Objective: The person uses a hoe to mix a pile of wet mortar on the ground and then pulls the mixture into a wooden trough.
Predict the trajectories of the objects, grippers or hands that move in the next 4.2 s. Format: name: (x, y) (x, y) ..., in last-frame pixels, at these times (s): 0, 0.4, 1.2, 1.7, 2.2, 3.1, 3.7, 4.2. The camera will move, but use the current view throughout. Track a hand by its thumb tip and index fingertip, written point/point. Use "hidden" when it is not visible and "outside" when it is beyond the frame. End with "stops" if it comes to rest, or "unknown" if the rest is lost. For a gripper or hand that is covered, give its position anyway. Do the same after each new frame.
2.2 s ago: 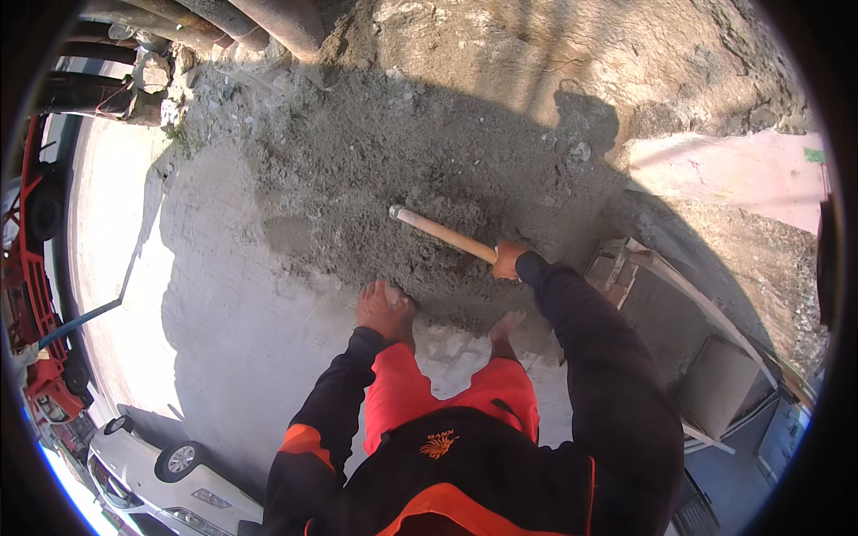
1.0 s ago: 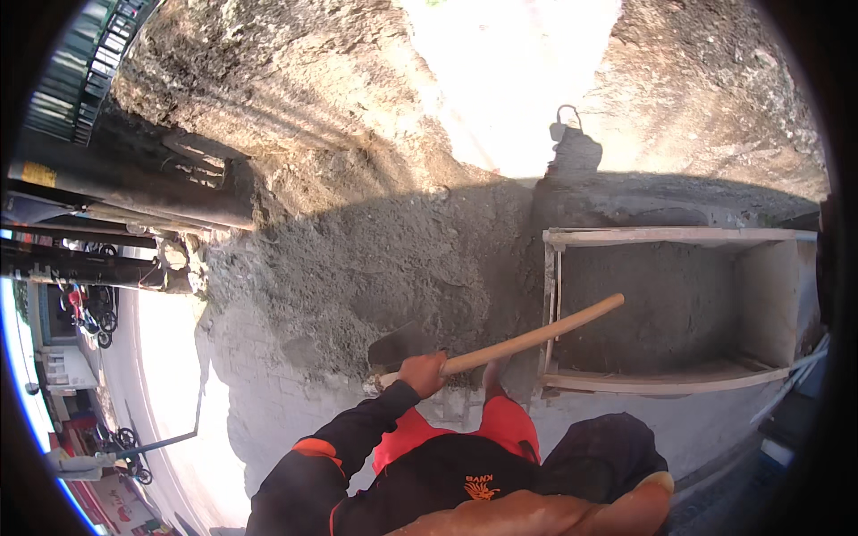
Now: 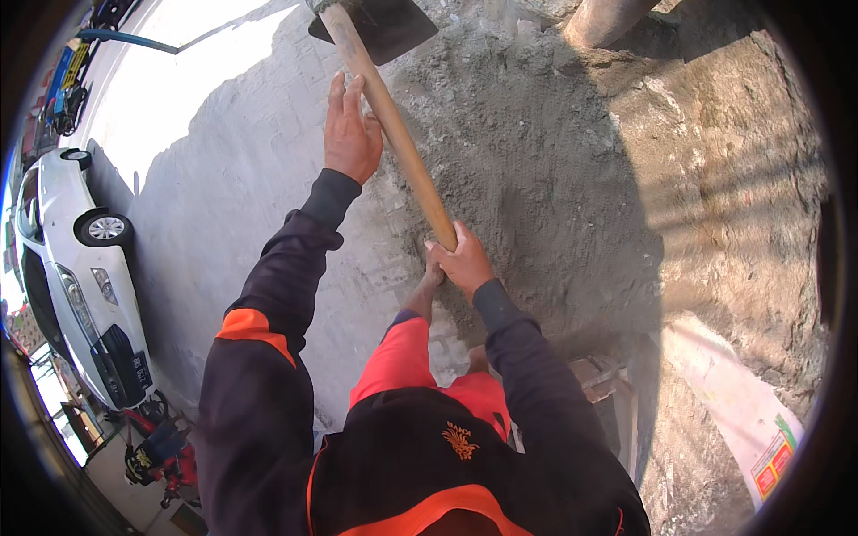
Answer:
hoe with wooden handle: (382, 107) (480, 243) (574, 467) (570, 468) (472, 164) (536, 315) (570, 524) (537, 409)
left hand: (380, 123)/(371, 95) (490, 300)/(476, 297) (563, 440)/(573, 440) (567, 464)/(576, 460) (452, 176)/(476, 145) (474, 314)/(481, 289) (568, 508)/(578, 506) (530, 384)/(541, 382)
right hand: (431, 248)/(445, 238) (471, 311)/(475, 304) (556, 534)/(562, 528) (560, 529)/(564, 526) (503, 288)/(513, 277) (549, 384)/(553, 377) outside (522, 474)/(530, 469)

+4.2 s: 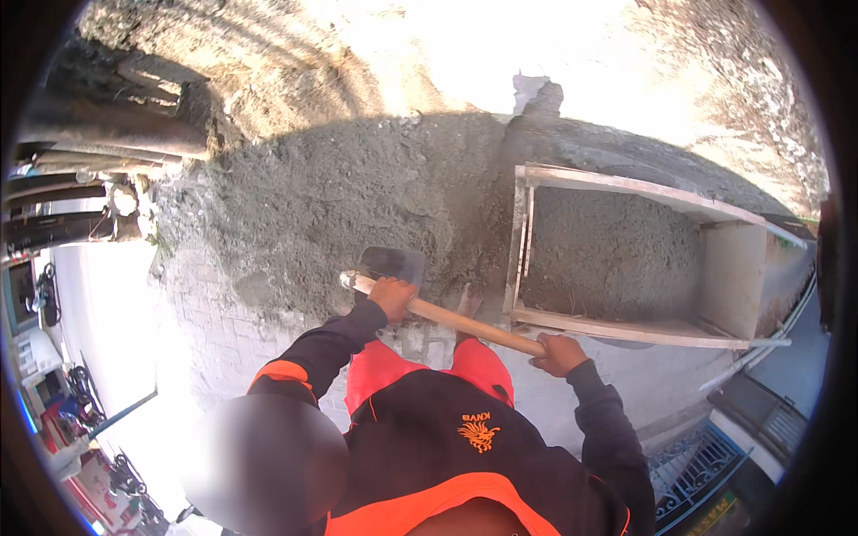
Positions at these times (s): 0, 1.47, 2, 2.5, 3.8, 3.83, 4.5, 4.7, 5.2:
hoe with wooden handle: (436, 314) (440, 275) (619, 333) (322, 318) (253, 256) (260, 259) (296, 279) (359, 271) (684, 339)
left hand: (401, 310)/(406, 297) (405, 282)/(404, 255) (579, 330)/(589, 311) (316, 323)/(305, 317) (360, 397)/(365, 403) (354, 395)/(360, 402) (335, 323)/(319, 314) (347, 279)/(331, 258) (641, 321)/(647, 305)
right hand: (533, 360)/(540, 345) (531, 323)/(537, 299) (690, 384)/(695, 379) (399, 354)/(407, 339) (278, 263)/(279, 251) (287, 265)/(288, 253) (333, 285)/(333, 266) (426, 303)/(420, 275) (776, 399)/(765, 407)

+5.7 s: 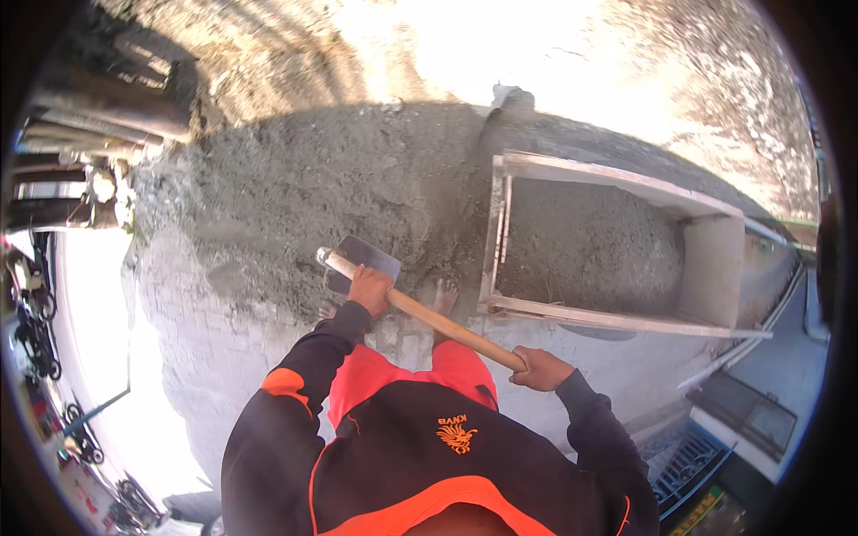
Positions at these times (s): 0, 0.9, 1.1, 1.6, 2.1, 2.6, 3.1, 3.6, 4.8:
hoe with wooden handle: (413, 307) (226, 305) (260, 299) (312, 282) (408, 281) (666, 317) (289, 303) (333, 272) (661, 319)
left hand: (386, 296)/(390, 287) (260, 297)/(259, 308) (296, 294)/(295, 305) (344, 284)/(347, 287) (333, 250)/(336, 254) (621, 254)/(616, 253) (232, 266)/(235, 271) (376, 299)/(374, 303) (640, 273)/(634, 276)
right hand: (510, 380)/(517, 365) (251, 310)/(267, 306) (291, 308)/(308, 305) (340, 297)/(355, 301) (523, 303)/(522, 302) (745, 384)/(735, 390) (411, 351)/(416, 339) (377, 324)/(383, 308) (710, 395)/(713, 391)

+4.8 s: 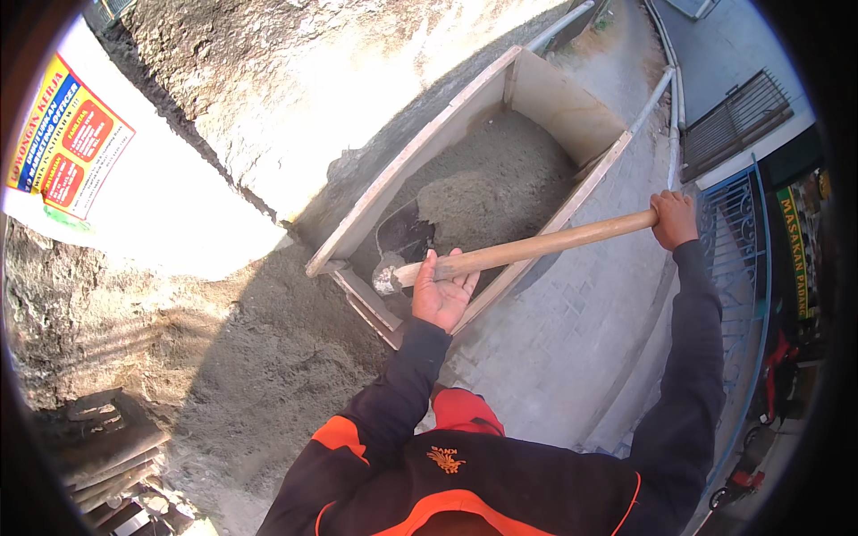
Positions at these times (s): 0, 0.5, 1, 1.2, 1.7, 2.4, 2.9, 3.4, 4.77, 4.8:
hoe with wooden handle: (503, 255) (334, 380) (291, 303) (305, 352) (310, 391) (411, 298) (427, 363) (311, 360) (352, 360) (360, 348)
left hand: (428, 260)/(437, 261) (330, 362)/(337, 366) (320, 402)/(322, 396) (328, 426)/(326, 424) (309, 440)/(312, 445) (365, 331)/(359, 309) (373, 368)/(377, 352) (354, 414)/(360, 412) (314, 382)/(307, 364) (323, 371)/(316, 355)
right hand: (653, 220)/(650, 214) (396, 417)/(401, 403) (273, 333)/(282, 330) (299, 362)/(305, 362) (302, 396)/(307, 393) (453, 297)/(441, 285) (463, 382)/(465, 367) (309, 369)/(319, 373) (370, 367)/(368, 352) (387, 350)/(383, 334)

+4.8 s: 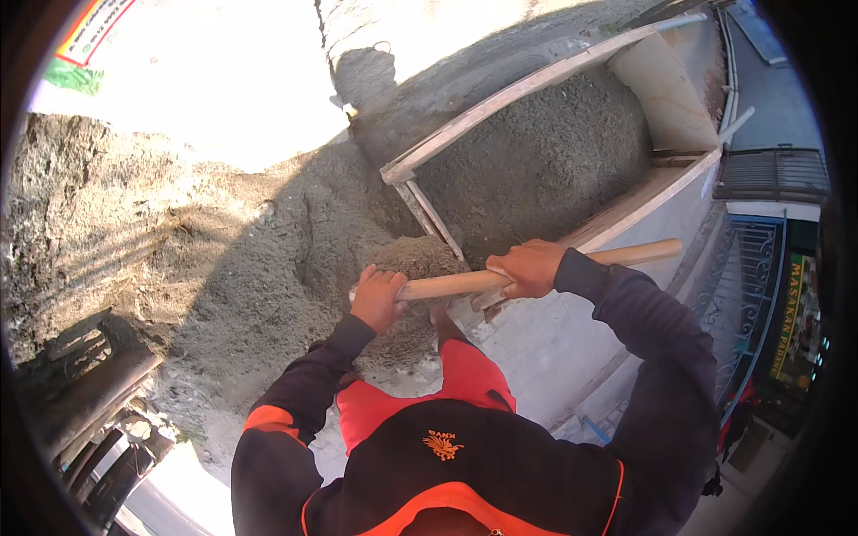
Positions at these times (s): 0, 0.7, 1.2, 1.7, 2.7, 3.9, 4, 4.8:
hoe with wooden handle: (469, 281) (484, 340) (384, 262) (366, 271) (451, 283) (392, 247) (392, 245) (388, 325)
left hand: (406, 301)/(402, 280) (424, 327)/(426, 308) (417, 356)/(415, 354) (370, 358)/(366, 354) (394, 299)/(392, 274) (428, 332)/(424, 334) (422, 333)/(417, 333) (365, 356)/(348, 341)
right hand: (512, 291)/(505, 271) (506, 367)/(514, 352) (376, 270)/(383, 283) (362, 274)/(366, 287) (494, 298)/(485, 282) (389, 256)/(397, 268) (389, 254)/(397, 267) (398, 346)/(406, 339)

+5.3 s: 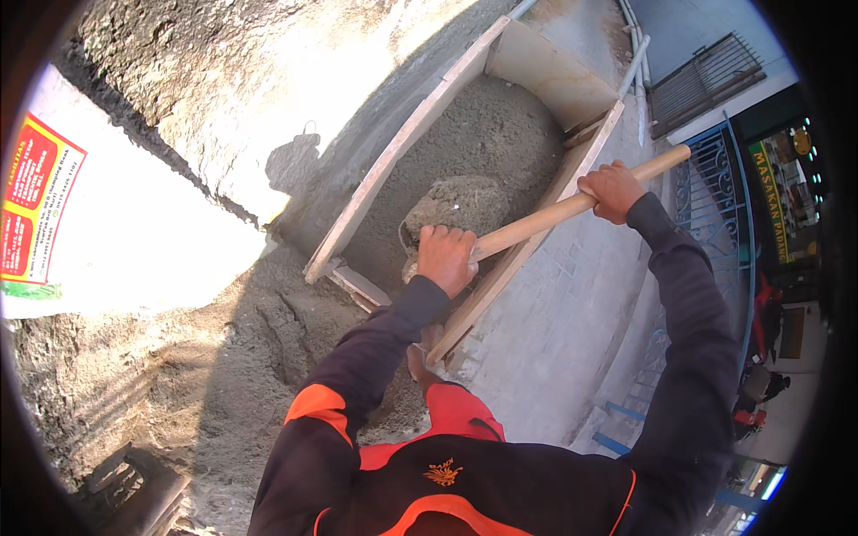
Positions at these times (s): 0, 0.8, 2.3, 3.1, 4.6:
hoe with wooden handle: (520, 229) (336, 378) (359, 372) (400, 380) (306, 395)
left hand: (469, 269)/(466, 254) (370, 418)/(361, 410) (344, 392)/(332, 374) (393, 387)/(391, 372) (340, 450)/(343, 452)
right hand: (598, 211)/(591, 202) (352, 400)/(361, 399) (404, 371)/(394, 356) (476, 401)/(481, 385) (310, 405)/(322, 405)

